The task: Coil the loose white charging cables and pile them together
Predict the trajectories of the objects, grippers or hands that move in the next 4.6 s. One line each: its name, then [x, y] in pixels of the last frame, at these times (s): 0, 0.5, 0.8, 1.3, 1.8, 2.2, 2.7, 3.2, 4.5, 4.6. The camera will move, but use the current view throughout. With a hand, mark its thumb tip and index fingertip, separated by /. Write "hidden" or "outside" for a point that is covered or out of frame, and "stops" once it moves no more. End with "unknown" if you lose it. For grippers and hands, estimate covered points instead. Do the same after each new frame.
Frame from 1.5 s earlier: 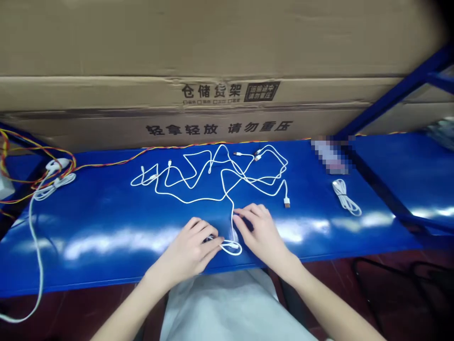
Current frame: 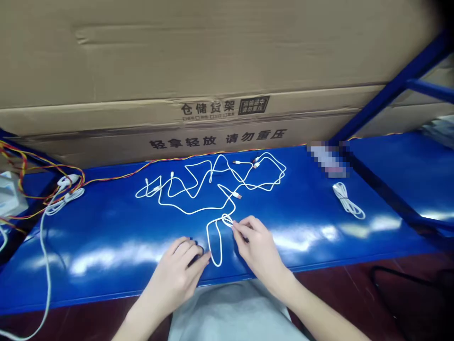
white charging cable: [219, 232] [225, 233] [224, 241] [233, 239] [227, 239] [231, 240] [231, 236] [222, 229] [228, 236] [228, 237]
black twist tie: hidden hidden hidden hidden hidden hidden hidden [278, 183] [231, 244] [231, 243]
left hand: [203, 260]/[213, 256] [235, 257]/[243, 249] [225, 248]/[227, 226] [228, 248]/[231, 242] [221, 252]/[231, 240] [225, 249]/[229, 245] [224, 243]/[230, 244] [221, 234]/[224, 234] [228, 239]/[229, 239] [229, 244]/[232, 244]
right hand: [236, 225]/[230, 231] [249, 246]/[226, 232] [243, 245]/[226, 240] [242, 213]/[233, 202] [232, 238]/[224, 234] [248, 203]/[240, 200] [261, 153]/[259, 157] [279, 180]/[282, 182] [234, 248]/[227, 249] [235, 249]/[229, 250]

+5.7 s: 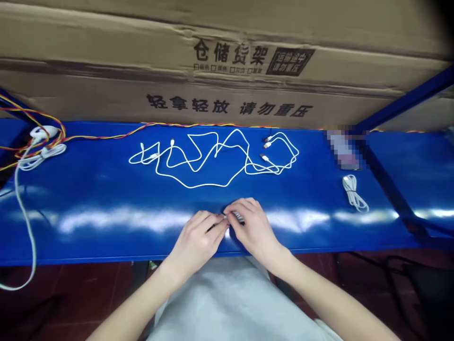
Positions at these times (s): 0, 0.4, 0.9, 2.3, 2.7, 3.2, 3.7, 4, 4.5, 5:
white charging cable: [229, 218] [228, 218] [226, 223] [229, 229] [232, 224] [328, 187] [338, 182] stops
white charging cable: [226, 140] [226, 140] [226, 140] [226, 140] [226, 140] [226, 140] [224, 140] [230, 138] [220, 169] [217, 174]
black twist tie: [226, 216] [227, 218] [231, 223] [231, 229] hidden hidden hidden hidden hidden hidden
left hand: [224, 228]/[232, 223] [225, 227]/[230, 224] [224, 224]/[227, 212] [222, 230]/[232, 229] [221, 234]/[237, 227] [159, 168]/[155, 163] [144, 161]/[144, 161] [145, 175]/[146, 167] [160, 185]/[161, 177] [192, 183]/[193, 183]
right hand: [230, 211]/[224, 214] [234, 228]/[224, 218] [234, 223]/[226, 220] [237, 229]/[229, 227] [236, 228]/[229, 226] [333, 189]/[329, 185] [305, 176]/[301, 168] [264, 162]/[262, 147] [231, 152]/[227, 151] [232, 163]/[226, 160]

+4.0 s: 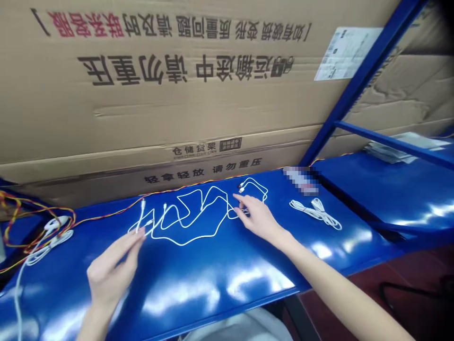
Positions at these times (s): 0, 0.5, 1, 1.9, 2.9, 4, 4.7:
white charging cable: [206, 196] [207, 221] [206, 226] [218, 240] [219, 256] [205, 275] [205, 289]
left hand: [143, 242]/[144, 235] [155, 250]/[156, 242] [183, 241]/[184, 241] [224, 280]/[228, 273] [219, 235]/[213, 225] [186, 284]/[192, 259] [211, 305]/[200, 273]
right hand: [237, 208]/[232, 197] [210, 206]/[207, 206] [212, 215]/[207, 213] [235, 244]/[227, 241] [246, 277]/[232, 273] [233, 276]/[215, 275] [221, 288]/[207, 287]

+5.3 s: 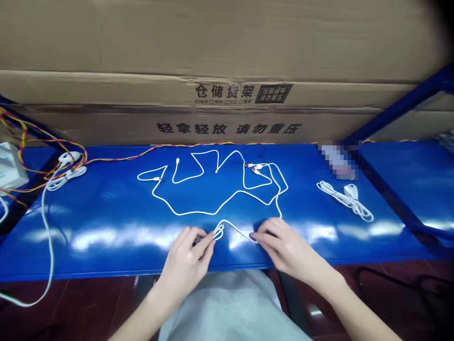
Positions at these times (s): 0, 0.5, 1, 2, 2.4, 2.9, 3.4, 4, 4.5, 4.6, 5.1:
white charging cable: [221, 230] [229, 229] [218, 225] [223, 227] [235, 224] [247, 245] [242, 237] [242, 238] [235, 230] [237, 225] [241, 220]
white charging cable: [213, 213] [213, 213] [219, 212] [225, 203] stops
left hand: [211, 243]/[219, 233] [222, 236]/[229, 224] [208, 230]/[219, 221] [214, 230]/[223, 223] [226, 228]/[234, 220] [238, 243]/[249, 244] [233, 250]/[234, 224] [240, 247]/[247, 241] [202, 210]/[206, 208] [199, 207]/[207, 207] [207, 202]/[207, 202]
right hand: [262, 240]/[251, 238] [236, 252]/[227, 242] [282, 201]/[276, 197] [250, 223]/[241, 213] [252, 244]/[251, 230] [266, 240]/[255, 232] [254, 244]/[247, 233] [253, 243]/[243, 236] [250, 239]/[242, 234] [251, 236]/[243, 231] [253, 232]/[246, 228]

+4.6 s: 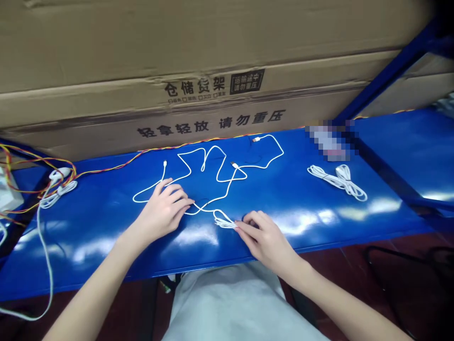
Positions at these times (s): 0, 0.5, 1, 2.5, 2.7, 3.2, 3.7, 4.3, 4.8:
white charging cable: [226, 221] [228, 215] [234, 203] [238, 220] [229, 216] [237, 222] [237, 217] [224, 199] [241, 210]
black twist tie: [255, 159] [255, 159] [255, 159] [255, 159] [255, 159] [255, 159] [259, 161] [248, 189] [236, 218]
left hand: [186, 207]/[195, 206] [191, 201]/[192, 201] [229, 222]/[222, 227] [229, 225]/[236, 226] [228, 223]/[234, 224] [224, 226]/[235, 224] [228, 224]/[237, 223] [223, 203]/[223, 199] [233, 220]/[242, 216]
right hand: [240, 230]/[233, 225] [242, 225]/[236, 222] [245, 211]/[239, 210] [243, 208]/[240, 213] [234, 220]/[231, 222] [241, 228]/[232, 216] [263, 169]/[257, 164] [245, 197]/[241, 198] [241, 226]/[234, 226]

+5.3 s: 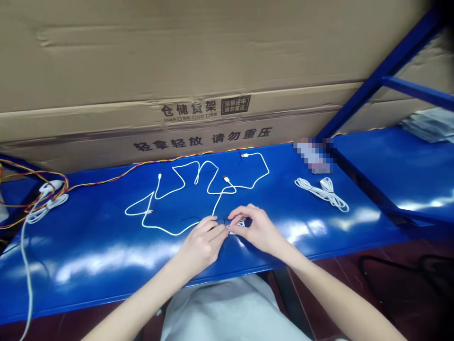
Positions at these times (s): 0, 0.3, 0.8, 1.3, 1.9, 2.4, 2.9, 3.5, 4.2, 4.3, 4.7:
white charging cable: [234, 226] [234, 228] [228, 228] [231, 232] [224, 232] [221, 232] [222, 234] [286, 204] [300, 194] stops
white charging cable: [214, 212] [214, 212] [214, 212] [214, 212] [214, 212] [214, 212] [214, 212] [214, 212] [192, 222] [190, 223] [191, 245]
black twist tie: [226, 223] [223, 222] [221, 221] [225, 227] [227, 226] [225, 232] [225, 232] hidden hidden hidden hidden
left hand: [223, 235]/[233, 235] [222, 237]/[232, 235] [222, 238]/[235, 234] [222, 237]/[231, 234] [224, 222]/[226, 223] [221, 240]/[228, 240] [223, 231]/[220, 232] [162, 225]/[162, 222] [183, 222]/[186, 222] [180, 220]/[182, 224] [141, 202]/[145, 204]
right hand: [229, 225]/[228, 219] [230, 225]/[222, 221] [230, 225]/[219, 217] [231, 235]/[227, 217] [228, 237]/[220, 235] [228, 234]/[224, 234] [233, 234]/[222, 237] [291, 209]/[286, 206] [222, 217]/[213, 211] [215, 220]/[210, 216] [240, 231]/[239, 239]

